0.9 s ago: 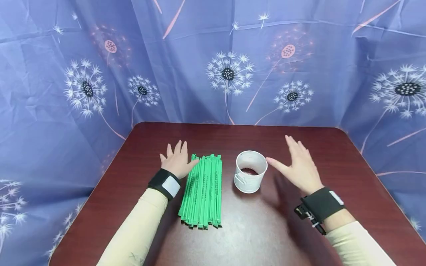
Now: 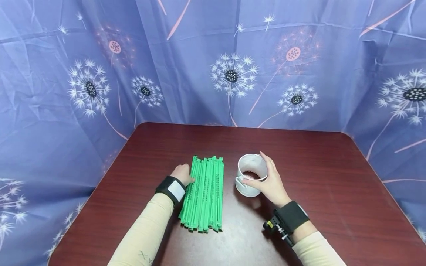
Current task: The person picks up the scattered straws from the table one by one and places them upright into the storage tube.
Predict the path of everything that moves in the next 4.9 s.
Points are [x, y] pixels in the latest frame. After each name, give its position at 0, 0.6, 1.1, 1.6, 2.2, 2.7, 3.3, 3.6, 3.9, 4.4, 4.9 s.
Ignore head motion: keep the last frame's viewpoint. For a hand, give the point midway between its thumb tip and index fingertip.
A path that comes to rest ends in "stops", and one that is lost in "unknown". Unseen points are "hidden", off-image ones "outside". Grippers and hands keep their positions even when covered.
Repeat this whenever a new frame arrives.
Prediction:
green wrapped straw: [188, 188] [191, 179] [215, 140] [230, 137] [244, 155] [244, 161] [254, 165] stops
green wrapped straw: hidden hidden hidden hidden hidden hidden hidden [189, 191] [187, 192] [190, 186] [194, 173]
left hand: [194, 178] [196, 168] [215, 139] [227, 134] [240, 156] [242, 167] [220, 157] [194, 165] [195, 169] [197, 162] [203, 147]

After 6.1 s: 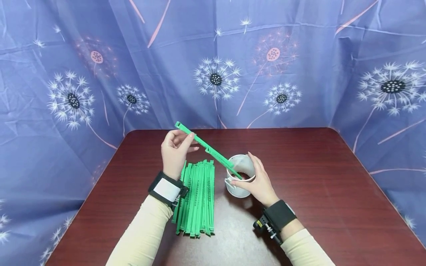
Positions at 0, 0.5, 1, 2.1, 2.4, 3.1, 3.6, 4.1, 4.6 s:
green wrapped straw: [206, 146] [224, 159] [228, 163] stops
green wrapped straw: [180, 192] hidden hidden [180, 191] [180, 191] [178, 168] [184, 143] [196, 145] [198, 146]
left hand: [193, 134] [211, 150] [219, 158] [184, 175] [184, 175] [184, 155] [183, 138] [189, 136] [191, 137]

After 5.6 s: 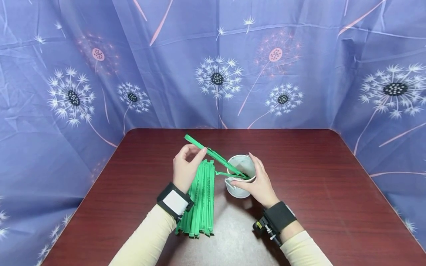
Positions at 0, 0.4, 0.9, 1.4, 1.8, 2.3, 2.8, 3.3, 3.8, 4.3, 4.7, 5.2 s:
green wrapped straw: [214, 155] [225, 165] stops
green wrapped straw: hidden hidden hidden [181, 199] [181, 199] [185, 190] [189, 177] [193, 169] [198, 150] [202, 152] [200, 150] [211, 156]
green wrapped straw: hidden hidden hidden hidden hidden [187, 189] [196, 177] [199, 186] stops
left hand: [206, 149] [220, 162] [216, 166] [190, 175] [188, 180] [194, 173] [198, 161] [200, 152] [195, 138] [198, 140] [194, 140] [204, 147]

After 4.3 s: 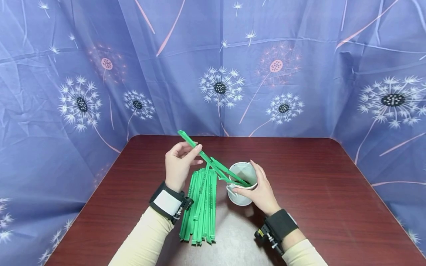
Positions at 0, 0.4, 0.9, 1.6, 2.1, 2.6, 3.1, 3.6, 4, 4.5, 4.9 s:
green wrapped straw: [205, 157] [203, 156] [213, 162] [225, 171] stops
green wrapped straw: [202, 191] [202, 191] [202, 191] [202, 191] [202, 191] [202, 191] [202, 190] [202, 189] [204, 169] [207, 156] [206, 152]
left hand: [201, 145] [197, 145] [207, 153] [223, 170] [227, 175] [209, 182] [206, 188] [204, 187] [206, 170] [211, 159] [210, 154]

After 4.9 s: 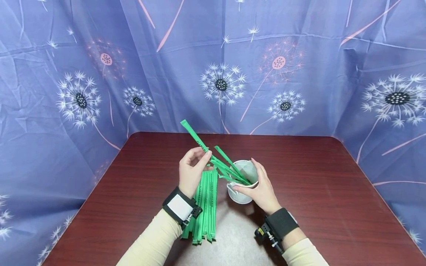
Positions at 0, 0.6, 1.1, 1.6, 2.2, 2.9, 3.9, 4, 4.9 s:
green wrapped straw: [206, 150] [205, 151] [208, 153] [208, 156] [222, 170] [229, 171] stops
green wrapped straw: hidden hidden hidden hidden hidden hidden [187, 204] [189, 203] [204, 166]
left hand: [211, 152] [209, 152] [212, 155] [214, 158] [230, 172] [228, 177] [194, 187] [195, 186] [202, 159]

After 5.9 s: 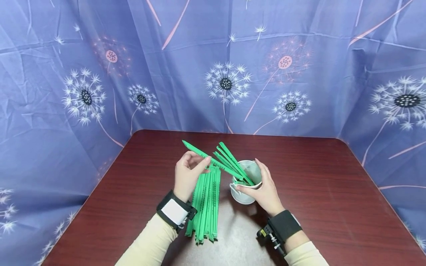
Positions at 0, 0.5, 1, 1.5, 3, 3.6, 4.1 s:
green wrapped straw: [213, 161] [232, 167] stops
green wrapped straw: hidden hidden hidden hidden [191, 193] [198, 166] [207, 153]
left hand: [209, 159] [230, 165] [235, 172] [222, 174] [201, 175] [201, 152] [201, 144]

